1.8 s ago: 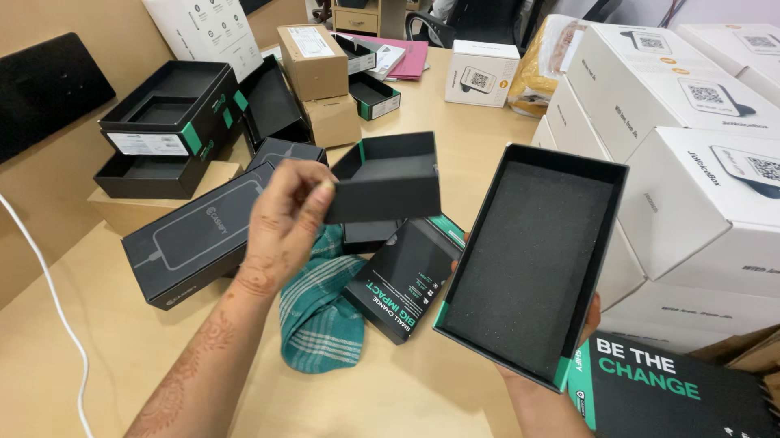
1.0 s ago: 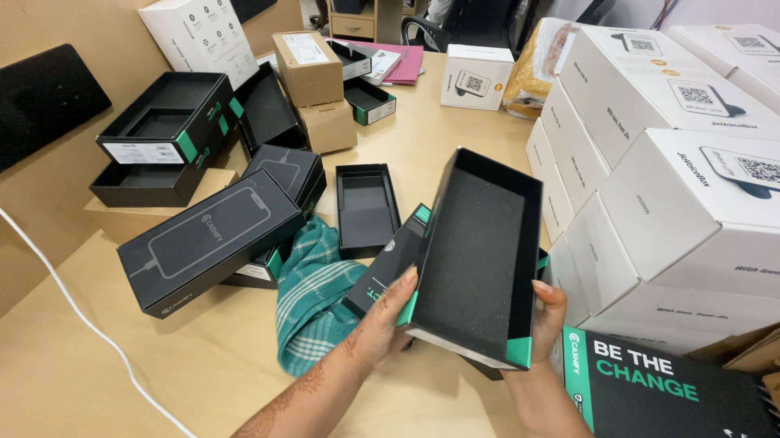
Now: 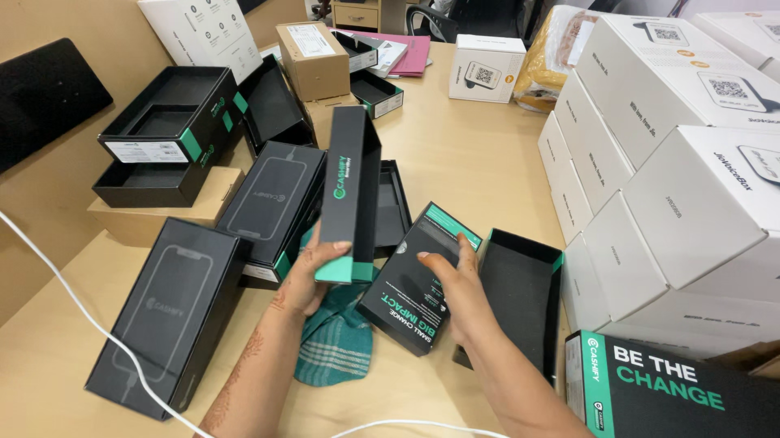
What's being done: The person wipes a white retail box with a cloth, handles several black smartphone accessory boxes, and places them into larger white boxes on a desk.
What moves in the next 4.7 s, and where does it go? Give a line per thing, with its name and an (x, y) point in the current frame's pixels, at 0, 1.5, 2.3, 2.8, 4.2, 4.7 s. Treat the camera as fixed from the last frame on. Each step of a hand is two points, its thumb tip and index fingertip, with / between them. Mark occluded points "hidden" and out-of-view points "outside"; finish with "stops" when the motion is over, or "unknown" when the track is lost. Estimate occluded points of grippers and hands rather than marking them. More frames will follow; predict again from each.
black and green Cashify box lid: (350, 195) (477, 256) (492, 260) (495, 268) (608, 373) (706, 427)
black Small Change Big Impact box: (420, 277) (532, 288) (555, 281) (556, 274) hidden hidden
left hand: (341, 246)/(341, 211) (481, 325)/(448, 247) (493, 332)/(460, 246) (497, 338)/(470, 250) outside/(584, 391) outside
right hand: (426, 258)/(461, 237) (517, 285)/(500, 250) (528, 286)/(516, 248) (522, 284)/(495, 254) outside outside

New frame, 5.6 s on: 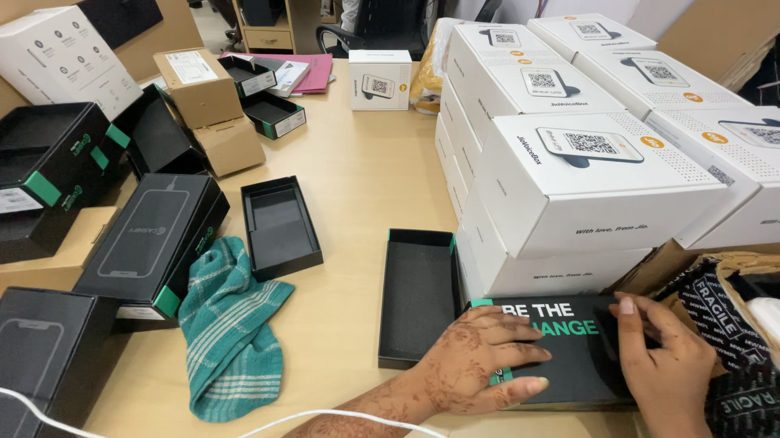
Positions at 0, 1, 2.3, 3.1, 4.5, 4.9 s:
black and green Cashify box lid: (420, 296) (395, 283) (299, 243) (346, 237) (349, 241) (365, 243)
shallow black box tray: (280, 226) (279, 229) (408, 222) (403, 248) stops
left hand: (540, 390)/(539, 361) (296, 273)/(286, 266) (279, 262)/(257, 204) (363, 284)/(336, 227) (361, 279)/(341, 228) (366, 280)/(344, 229)
right hand: (628, 303)/(625, 297) (325, 325)/(336, 300) (414, 279)/(436, 239) (399, 280)/(408, 249) (401, 270)/(382, 262) (394, 269)/(385, 252)

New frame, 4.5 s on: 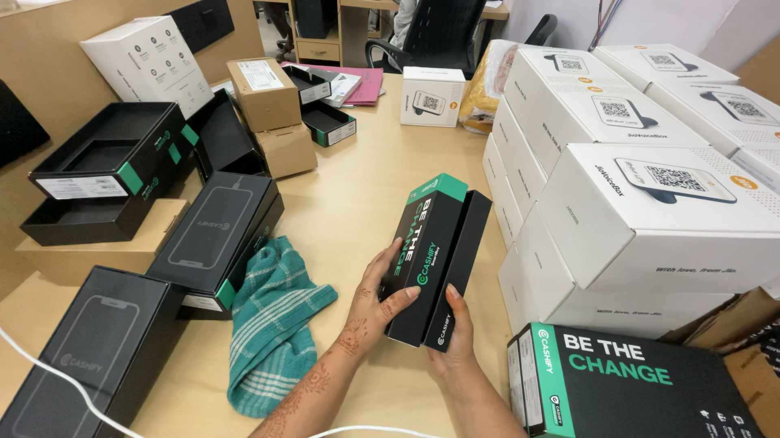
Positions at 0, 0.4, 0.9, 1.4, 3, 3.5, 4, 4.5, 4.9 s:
black and green Cashify box lid: (420, 255) (430, 258) (429, 263) (432, 266) (728, 141) (716, 149) (705, 146) (688, 145) (688, 145)
black box with phone outline: (213, 231) (213, 231) (213, 231) (213, 231) (213, 231) (213, 231) (213, 231) (213, 231) (232, 224)
left hand: (418, 293)/(398, 241) (422, 294)/(401, 241) (424, 300)/(405, 244) (429, 304)/(406, 248) (400, 281)/(402, 262) (412, 292)/(414, 273) (419, 301)/(422, 288) (361, 243)/(356, 226) (262, 246)/(201, 204)
right hand: (451, 287)/(430, 277) (447, 286)/(435, 268) (449, 290)/(421, 275) (446, 289)/(413, 278) outside (727, 177)/(752, 174) (721, 162)/(761, 156) (450, 317)/(459, 267) (349, 374)/(348, 346)

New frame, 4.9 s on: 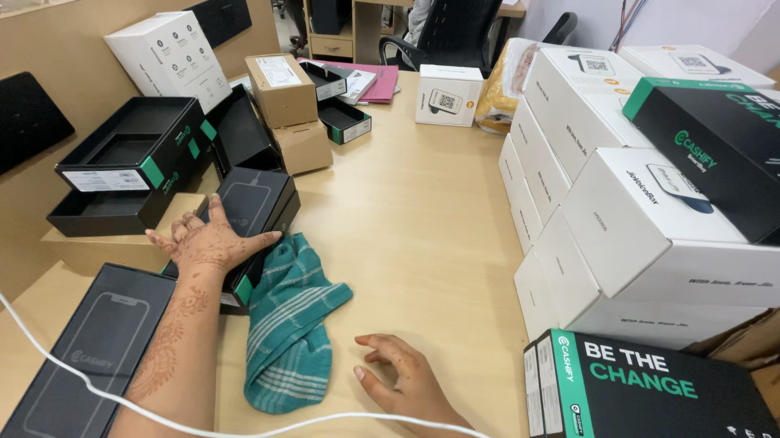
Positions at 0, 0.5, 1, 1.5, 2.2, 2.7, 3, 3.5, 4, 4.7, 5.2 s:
black box with phone outline: (244, 217) (304, 180) (431, 294) (422, 300) (429, 290) (444, 293) (475, 311) (470, 302) (459, 307) (486, 303) (481, 310)
black and green Cashify box lid: (241, 290) (241, 290) (241, 290) (270, 229) (343, 183) (375, 249) (420, 281) (413, 279) (418, 274) (451, 296) (449, 299)
left hand: (274, 239)/(214, 195) (337, 219)/(291, 144) (397, 262)/(402, 260) (303, 257)/(288, 256) (287, 194)/(293, 194) (335, 245)/(374, 261) (396, 291)/(396, 264) (398, 285)/(401, 261) (417, 298)/(390, 244) (451, 349)/(427, 266) (446, 343)/(427, 269)
right hand: (358, 372)/(358, 343) (389, 339)/(390, 305) (453, 300)/(434, 296) (446, 312)/(430, 307) (457, 296)/(443, 283) (478, 294)/(436, 290) (468, 306)/(435, 293) (484, 297)/(442, 279) (486, 298)/(449, 281) (482, 299)/(444, 276) (480, 296)/(437, 278)

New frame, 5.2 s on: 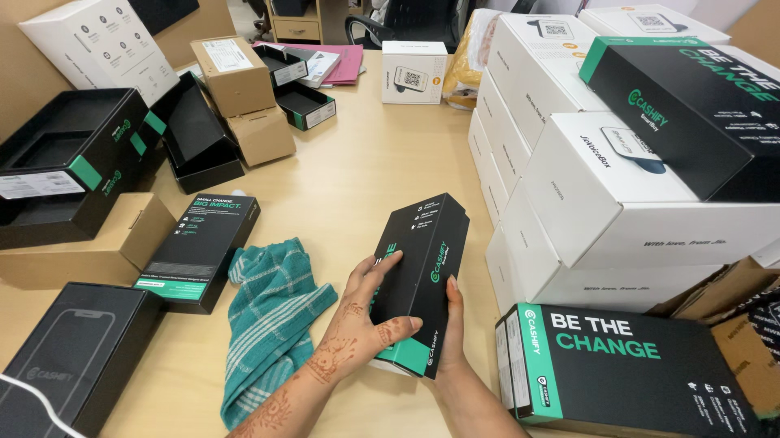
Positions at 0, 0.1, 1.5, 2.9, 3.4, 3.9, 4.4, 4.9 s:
black and green Cashify box lid: (412, 283) (412, 285) (383, 258) (680, 224) (565, 336) (609, 349) (617, 354) (642, 346)
left hand: (419, 328)/(397, 255) (421, 331)/(399, 256) (360, 273)/(336, 246) (379, 326)/(343, 189) (507, 410)/(499, 308) (573, 425)/(555, 313) (554, 414)/(537, 290) (349, 219)/(308, 169)
right hand: (453, 278)/(410, 264) (454, 278)/(410, 264) (394, 311)/(422, 253) (714, 333)/outside outside/(765, 294) outside/(677, 332) (638, 396)/(638, 298) (341, 318)/(350, 262)

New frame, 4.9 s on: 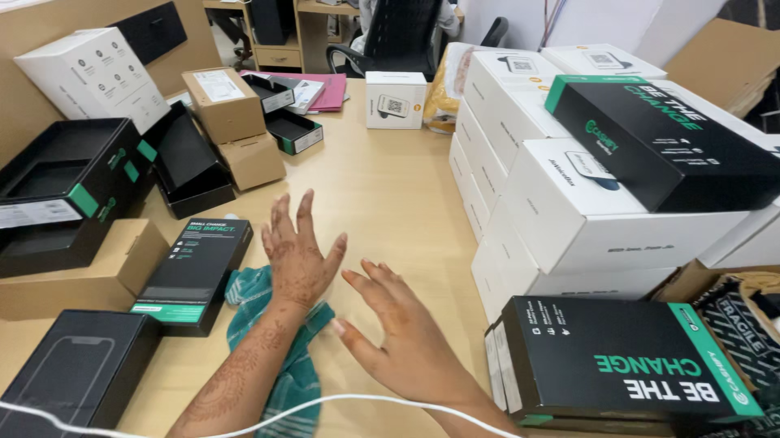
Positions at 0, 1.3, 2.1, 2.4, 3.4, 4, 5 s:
flat black Small Change Big Impact tray: (195, 274) (195, 274) (195, 274) (195, 274) (195, 274) (210, 268) (412, 313)
black box lid with green corners: (185, 152) (185, 152) (203, 139) (217, 152) (370, 244) (384, 234) (384, 234)
plain black box tray: (201, 200) (201, 200) (228, 176) (237, 181) (326, 314) (322, 322) (322, 322)
left hand: (345, 237)/(306, 191) (223, 213)/(220, 205) (228, 206)/(219, 192) (246, 207)/(233, 188) (348, 366)/(345, 336) (249, 286)/(210, 251) (365, 252)/(392, 247)
right hand: (342, 329)/(349, 277) (309, 330)/(315, 305) (312, 326)/(318, 305) (310, 329)/(319, 306) (393, 298)/(441, 267) (394, 302)/(428, 271) (451, 304)/(428, 279)

